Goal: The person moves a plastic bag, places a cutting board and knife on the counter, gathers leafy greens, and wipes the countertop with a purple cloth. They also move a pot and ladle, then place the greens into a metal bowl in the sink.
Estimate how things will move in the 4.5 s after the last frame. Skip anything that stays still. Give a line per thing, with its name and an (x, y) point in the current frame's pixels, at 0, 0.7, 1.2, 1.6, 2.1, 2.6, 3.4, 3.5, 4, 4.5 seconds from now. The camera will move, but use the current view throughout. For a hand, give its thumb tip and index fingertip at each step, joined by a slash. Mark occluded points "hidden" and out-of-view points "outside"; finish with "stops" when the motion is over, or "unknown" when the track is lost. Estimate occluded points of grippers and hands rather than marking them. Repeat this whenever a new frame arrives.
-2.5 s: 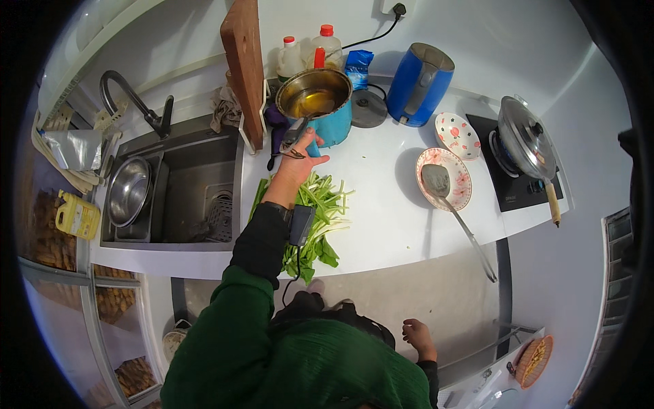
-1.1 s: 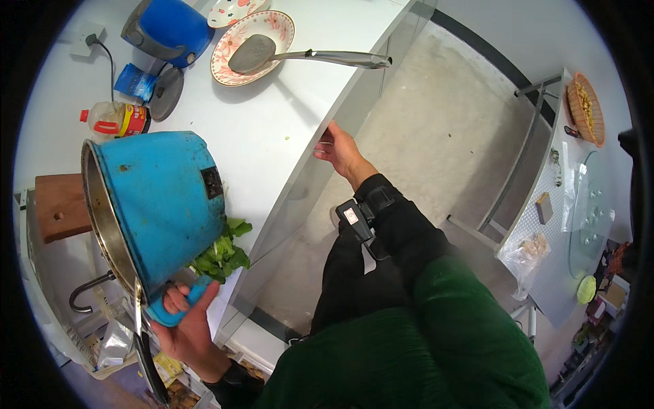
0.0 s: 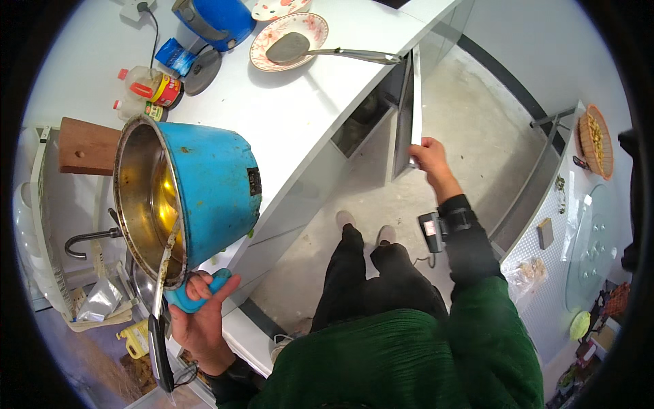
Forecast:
blue pot of oil: (189, 199) (242, 209) (201, 241) (267, 260) (387, 267) (371, 199) (315, 183) (306, 183) (294, 178) (299, 179)
metal ladle with black handle: (161, 281) (216, 287) (192, 320) (264, 344) (378, 310) (375, 230) (319, 202) (309, 199) (296, 191) (299, 188)
grey cabinet door: (408, 112) (451, 120) stops
grey cabinet door: (301, 194) (301, 194) (315, 186) (332, 235) (294, 274) stops
left hand: (165, 310)/(195, 289) (207, 328)/(238, 310) (200, 354)/(226, 338) (266, 353)/(290, 337) (376, 312)/(388, 306) (385, 240)/(383, 236) (326, 203)/(326, 203) (315, 199)/(315, 199) (303, 186)/(303, 187) (304, 182)/(305, 183)
right hand: (408, 149)/(413, 147) (402, 149)/(398, 132) (336, 157)/(335, 138) (388, 240)/(378, 224) (390, 305)/(379, 293) (440, 281)/(434, 271) (396, 241)/(391, 234) (391, 242)/(387, 234) (383, 237)/(378, 230) (381, 225)/(376, 218)

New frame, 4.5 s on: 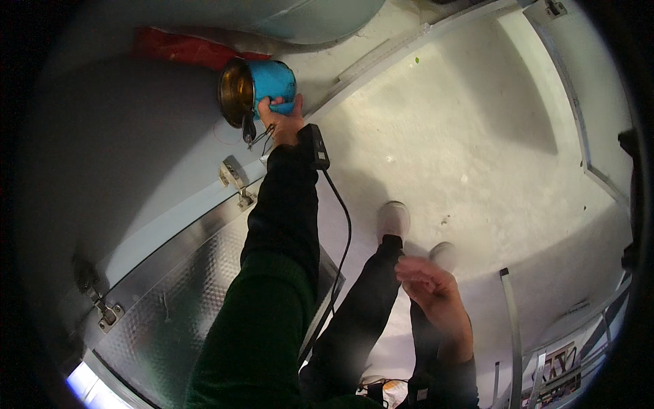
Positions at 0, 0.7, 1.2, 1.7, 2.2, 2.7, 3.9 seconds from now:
metal ladle with black handle: (246, 112) (277, 95) (279, 64) (279, 64) (279, 64) (279, 64) hidden
grey cabinet door: (591, 92) (591, 92) (591, 92) (591, 92) hidden (567, 47) outside
grey cabinet door: (189, 312) (189, 312) (189, 312) (189, 312) (189, 312) (220, 335) (147, 232)
left hand: (265, 97)/(269, 99) (305, 93)/(297, 87) (323, 104)/(314, 90) outside/(384, 398) outside/(168, 405) outside unknown
right hand: (404, 285)/(402, 262) (410, 285)/(412, 261) (415, 297)/(418, 274) (551, 399)/(575, 375) unknown

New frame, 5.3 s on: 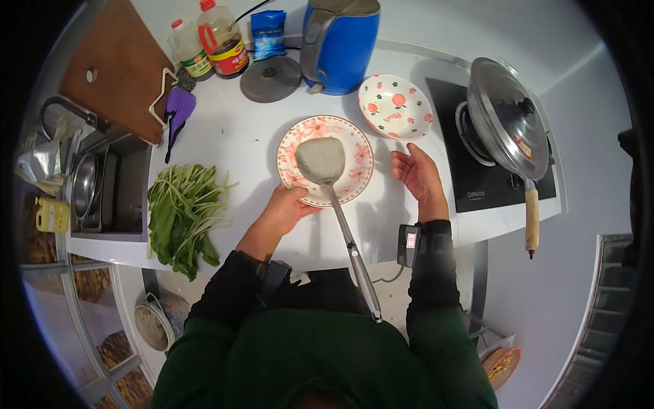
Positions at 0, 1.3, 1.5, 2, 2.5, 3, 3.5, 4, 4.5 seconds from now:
pink floral dish: (325, 161) (284, 159) (283, 159) (286, 157) (293, 123) stops
metal spatula: (343, 225) (377, 175) (381, 179) (312, 214) (318, 176) (324, 172) (317, 168) (321, 172) (321, 172)
left hand: (307, 191)/(315, 177) (280, 189)/(287, 173) (279, 190)/(286, 173) (280, 186)/(289, 174) (285, 149)/(290, 148) (259, 139)/(248, 124) (259, 230)/(261, 207) (225, 211)/(228, 187) (223, 192)/(256, 197)
right hand: (412, 145)/(402, 146) (382, 242)/(395, 202) (385, 245)/(401, 204) (336, 247)/(334, 225) (357, 197)/(344, 193) (385, 186)/(350, 187) (388, 193)/(349, 190) (330, 224)/(322, 218) (314, 234)/(318, 218)

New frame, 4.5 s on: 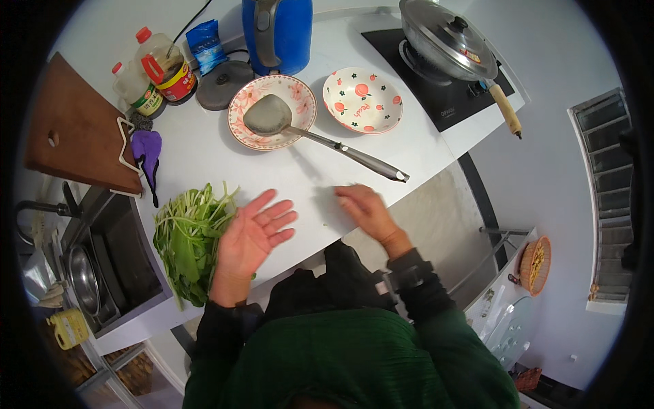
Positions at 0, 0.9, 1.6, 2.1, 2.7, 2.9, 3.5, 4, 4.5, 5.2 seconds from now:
pink floral dish: (272, 112) (272, 112) (272, 112) (272, 112) (272, 112) (272, 112) (272, 112) (274, 112) (372, 147) (493, 327)
metal spatula: (325, 141) (325, 141) (325, 141) (325, 141) (325, 141) (325, 141) (325, 141) (299, 145) (353, 182) (473, 346)
white bowl with peach pattern: (363, 100) (400, 122) (470, 316) (460, 371) (464, 376) stops
left hand: (242, 203)/(275, 194) (265, 199)/(276, 192) (345, 204)/(347, 206) (423, 251)/(416, 252) (426, 248)/(417, 249) (428, 240)/(421, 240) (322, 171)/(322, 172) (262, 140)/(271, 133) (340, 164)/(340, 152) (475, 325)/(476, 320)
right hand: (340, 205)/(335, 190) (402, 152)/(397, 142) (445, 328)/(447, 322) (445, 367)/(445, 365) (441, 374)/(438, 370) (463, 354)/(462, 350) (471, 298)/(465, 295) (466, 299)/(461, 297) (463, 317)/(459, 314) (444, 384)/(441, 380)

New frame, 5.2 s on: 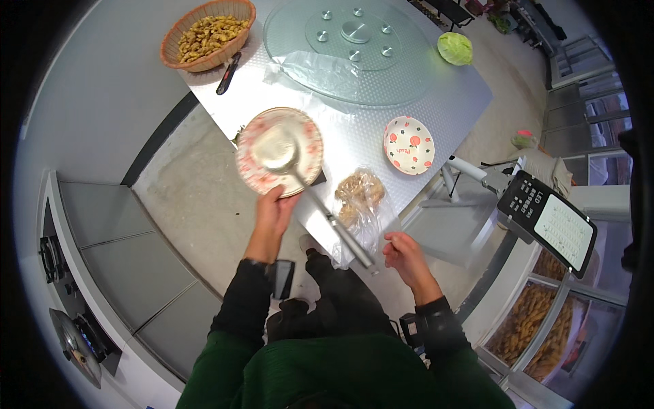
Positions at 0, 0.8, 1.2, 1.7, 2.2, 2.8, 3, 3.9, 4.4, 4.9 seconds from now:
pink floral dish: (279, 152) (344, 133) (347, 134) (347, 134) (347, 134) hidden hidden hidden hidden hidden
metal spatula: (315, 199) (367, 167) (364, 167) (364, 167) hidden hidden hidden hidden hidden hidden
purple cloth: outside outside outside outside outside outside outside outside outside (192, 408)
left hand: (282, 187)/(280, 173) (346, 154)/(347, 155) (273, 235)/(294, 231) (192, 347)/(202, 328) (234, 392)/(235, 382) outside outside outside outside outside
right hand: (395, 237)/(387, 238) (422, 234)/(413, 234) (338, 252)/(331, 259) (259, 271)/(255, 255) (264, 247)/(260, 239) (213, 392)/(211, 384) outside outside outside (195, 408)/(189, 400)

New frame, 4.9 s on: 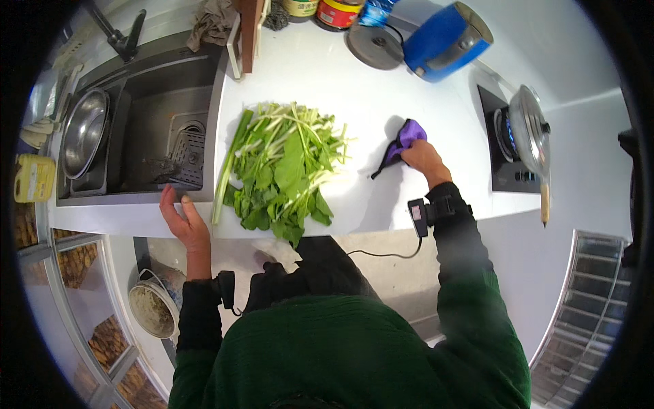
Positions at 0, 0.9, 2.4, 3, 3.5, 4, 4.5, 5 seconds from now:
purple cloth: (405, 140) (417, 188) stops
bunch of leafy greens: (284, 169) (290, 168) (67, 177) (97, 141) (84, 143) stops
single green leaf with pale stem: hidden hidden (268, 191) (268, 191) (268, 191) (256, 194) (335, 162) (288, 148)
short pale green stalk piece: hidden hidden hidden hidden (216, 146) (216, 146) (217, 145) (185, 147)
left hand: (184, 198)/(173, 189) (288, 112)/(271, 113) (55, 140)/(62, 130) (86, 139)/(87, 131) (84, 178)/(88, 169) (217, 192)/(214, 184) (223, 144)/(209, 140) (195, 136)/(201, 137)
right hand: (406, 153)/(409, 151) (338, 150)/(330, 175) (54, 148)/(63, 141) (90, 131)/(104, 124) (198, 211)/(200, 206) (276, 178)/(286, 182) (353, 128)/(361, 130) (288, 125)/(288, 124)

